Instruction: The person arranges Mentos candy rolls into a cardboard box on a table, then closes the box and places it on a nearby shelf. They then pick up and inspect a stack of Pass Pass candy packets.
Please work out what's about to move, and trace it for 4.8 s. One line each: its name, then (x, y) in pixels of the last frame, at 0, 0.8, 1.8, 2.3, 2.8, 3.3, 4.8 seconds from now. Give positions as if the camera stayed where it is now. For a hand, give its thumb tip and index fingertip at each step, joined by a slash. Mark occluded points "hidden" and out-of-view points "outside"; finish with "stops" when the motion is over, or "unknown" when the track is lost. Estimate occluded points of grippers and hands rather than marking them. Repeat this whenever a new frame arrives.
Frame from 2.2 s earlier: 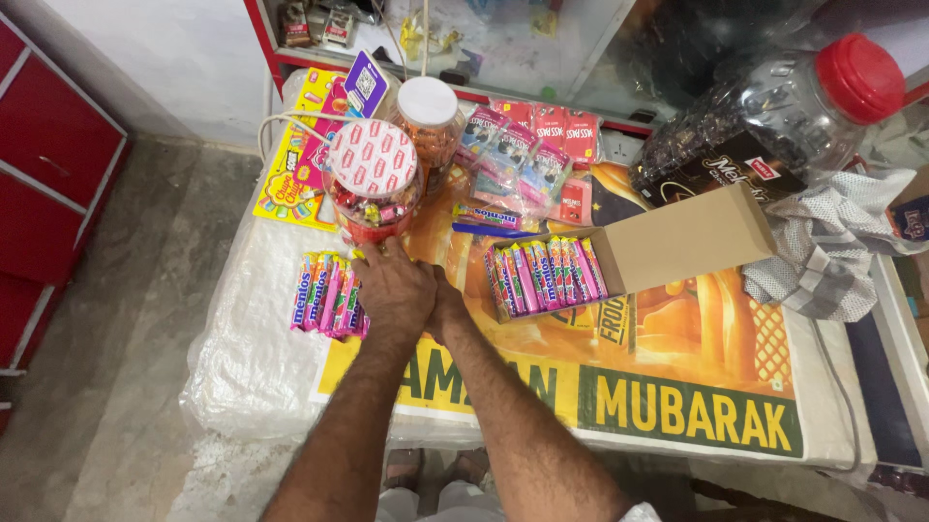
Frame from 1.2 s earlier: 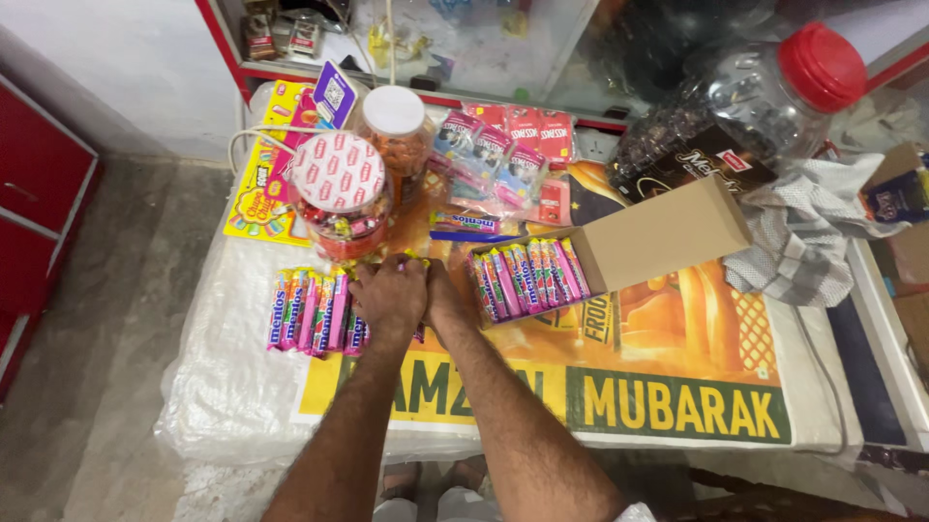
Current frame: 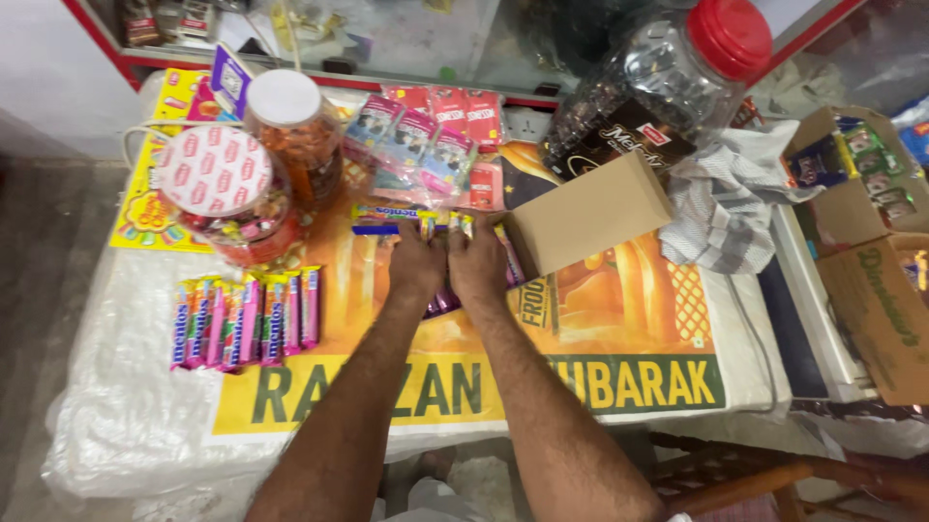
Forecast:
bunch of Mentos rolls: (447, 254) (461, 261) (466, 254) (467, 249) (476, 250) (478, 253) (484, 255)
bunch of Mentos rolls: (287, 313) (287, 313) (287, 313) (287, 313) (287, 313) (287, 313) (334, 288)
left hand: (441, 233)/(414, 225) (467, 287)/(440, 257) (453, 237)/(446, 230) (457, 237)/(455, 231) (464, 234)/(467, 230) (467, 249)/(468, 235) (312, 279)/(279, 263)
right hand: (456, 228)/(470, 222) (498, 253)/(492, 229) (498, 244)/(493, 221) (467, 233)/(477, 213) (494, 254)/(502, 222) (495, 251)/(497, 236) (320, 293)/(342, 281)

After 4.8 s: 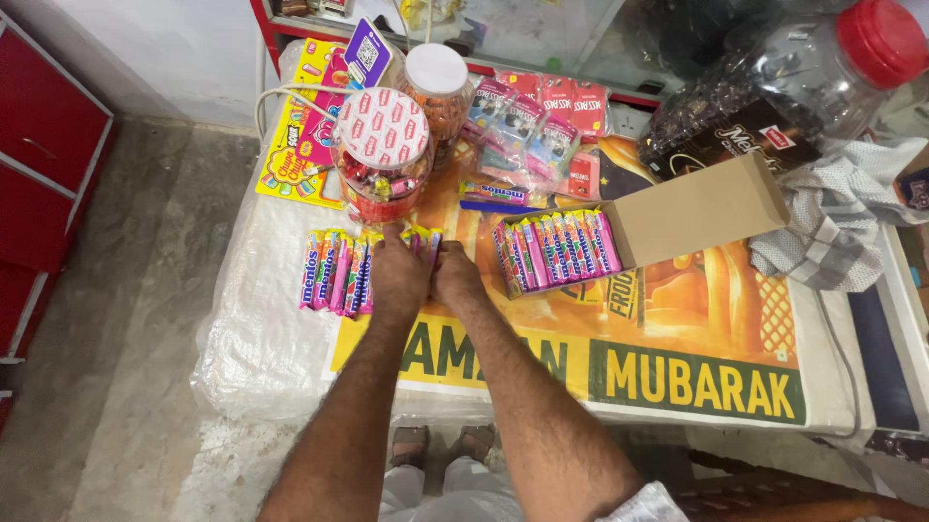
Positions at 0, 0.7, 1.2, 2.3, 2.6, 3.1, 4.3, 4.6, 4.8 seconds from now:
bunch of Mentos rolls: (417, 261) (490, 224) (582, 238) (582, 233) (581, 228) (583, 228) (582, 229) (594, 240) (594, 240)
left hand: (426, 244)/(397, 225) (489, 218)/(465, 215) (573, 243)/(550, 201) (585, 231)/(560, 200) (576, 218)/(554, 197) (575, 221)/(559, 202) (577, 235)/(557, 225) (541, 222)/(535, 217) (503, 220)/(491, 209)
right hand: (422, 260)/(440, 253) (502, 221)/(513, 211) (613, 247)/(617, 230) (608, 228)/(622, 222) (596, 233)/(608, 213) (603, 219)/(601, 223) (585, 236)/(580, 218) (559, 225)/(563, 212) (517, 224)/(516, 210)

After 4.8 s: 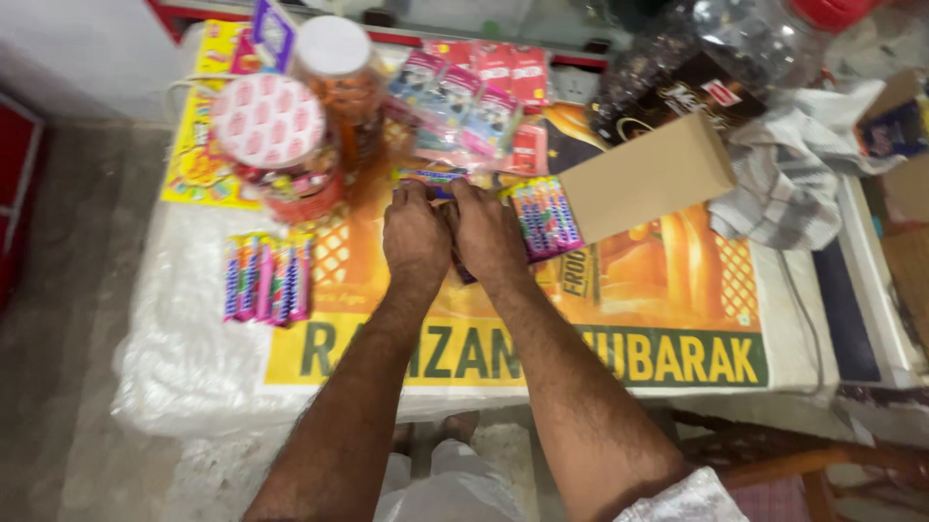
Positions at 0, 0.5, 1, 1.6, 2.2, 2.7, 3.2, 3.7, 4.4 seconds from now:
bunch of Mentos rolls: (269, 278) (262, 276) (309, 260) (356, 252) (372, 232) (427, 207) (461, 223) (470, 225) (482, 223)
left hand: (441, 203)/(427, 192) (308, 245)/(274, 221) (286, 258)/(259, 258) (348, 250)/(332, 257) (364, 223)/(342, 233) (419, 205)/(400, 205) (468, 222)/(429, 203) (458, 219)/(451, 216) (461, 208)/(445, 203)
right hand: (453, 207)/(452, 191) (325, 255)/(322, 232) (296, 259)/(315, 247) (349, 251)/(359, 249) (382, 232)/(390, 215) (436, 203)/(447, 197) (468, 219)/(470, 213) (469, 234)/(480, 212) (482, 228)/(507, 205)

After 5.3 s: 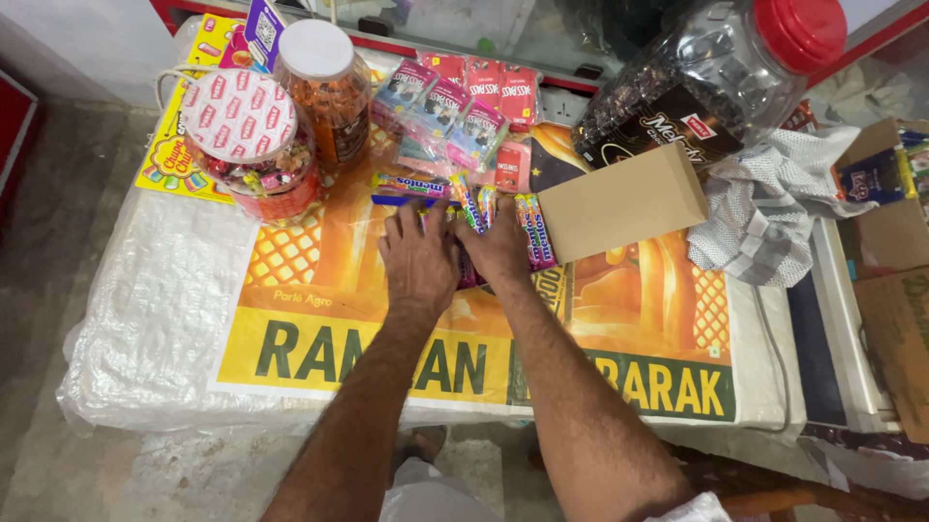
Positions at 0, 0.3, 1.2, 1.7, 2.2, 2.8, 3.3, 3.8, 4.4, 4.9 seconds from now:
bunch of Mentos rolls: (464, 222) (477, 222) (478, 234) (453, 237) (453, 237) (453, 237) (453, 237) (453, 237) hidden hidden
single Mentos roll: (411, 184) (411, 184) (411, 184) (411, 184) (411, 184) (426, 186) (427, 168) (462, 157) (448, 209) (450, 234)
blue and brown cardboard strip: (409, 200) (409, 200) (409, 200) (409, 200) (409, 200) hidden hidden (436, 176) (422, 166) (411, 157)
left hand: (451, 239)/(442, 199) (468, 250)/(460, 208) (474, 245)/(468, 200) (464, 235)/(452, 190) (448, 224)/(434, 183) (425, 193)/(421, 174) (422, 178)/(401, 148) (400, 167)/(385, 126) (435, 209)/(420, 195) (376, 184)/(378, 178)
right hand: (456, 224)/(492, 201) (474, 230)/(500, 209) (489, 233)/(496, 220) (451, 234)/(485, 191) (434, 226)/(467, 185) (437, 182)/(433, 178) (439, 177)/(439, 162) (466, 165)/(481, 152) (443, 230)/(459, 204) (435, 235)/(458, 236)

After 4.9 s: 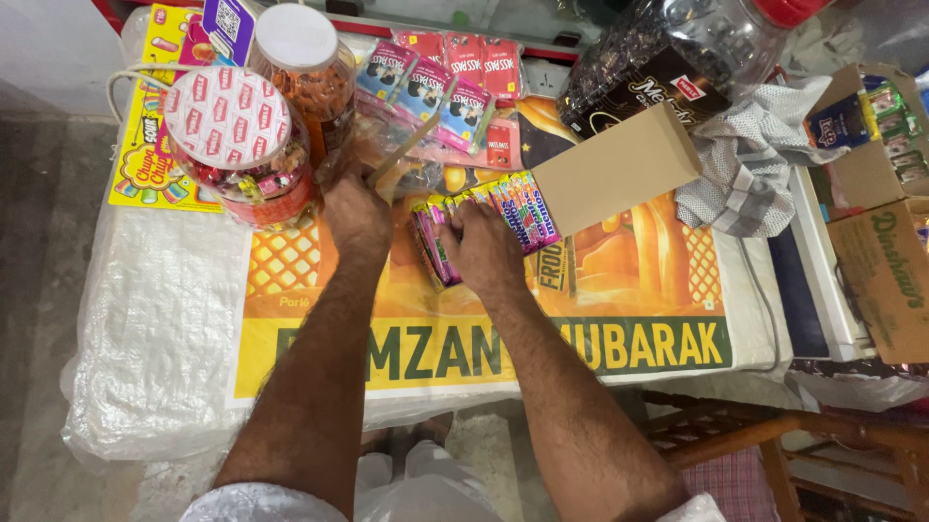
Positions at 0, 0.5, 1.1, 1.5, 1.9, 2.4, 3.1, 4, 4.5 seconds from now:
Mentos cardboard box: (486, 228) (486, 228) (486, 228) (486, 228) (486, 228) (509, 229) (517, 235) (507, 236) (509, 233)
blue and brown cardboard strip: (404, 149) (429, 178) (399, 225) stops
left hand: (370, 180)/(371, 174) (417, 184)/(417, 176) (432, 222)/(434, 203) (448, 207)/(440, 189) (475, 227)/(458, 190) (501, 209)/(482, 181) (460, 220)/(450, 204) (443, 240)/(431, 213) (447, 236)/(435, 223)
right hand: (439, 229)/(462, 228) (452, 226)/(456, 223) (442, 230)/(447, 227) (464, 214)/(480, 181) (480, 228)/(501, 189) (554, 226)/(604, 196) (463, 286)/(489, 257) (457, 284)/(459, 251) (452, 291)/(462, 252)

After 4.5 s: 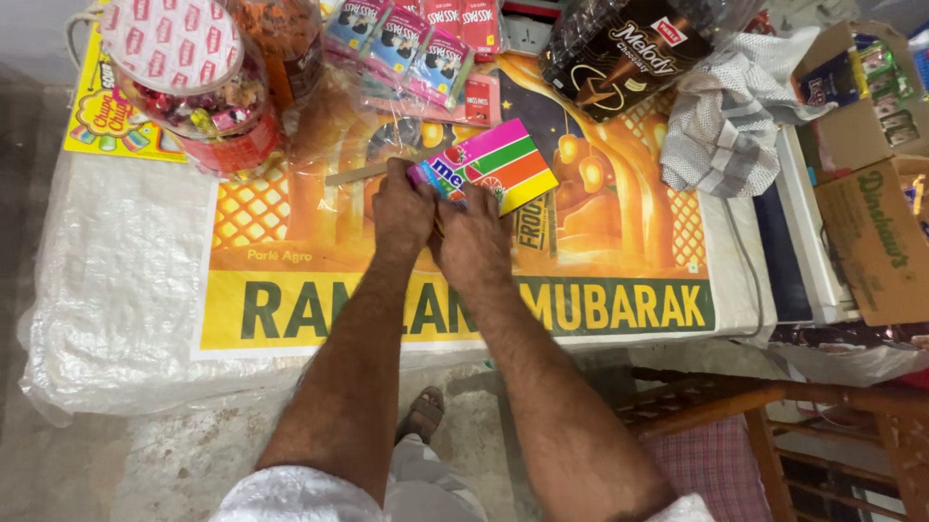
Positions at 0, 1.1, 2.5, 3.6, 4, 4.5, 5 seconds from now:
Mentos cardboard box: (485, 174) (493, 177) (312, 182) hidden hidden hidden hidden
left hand: (423, 182)/(411, 169) (453, 179)/(415, 187) (193, 194)/(269, 178) unknown
right hand: (424, 233)/(435, 193) (445, 204)/(477, 168) (328, 274)/(239, 215) unknown

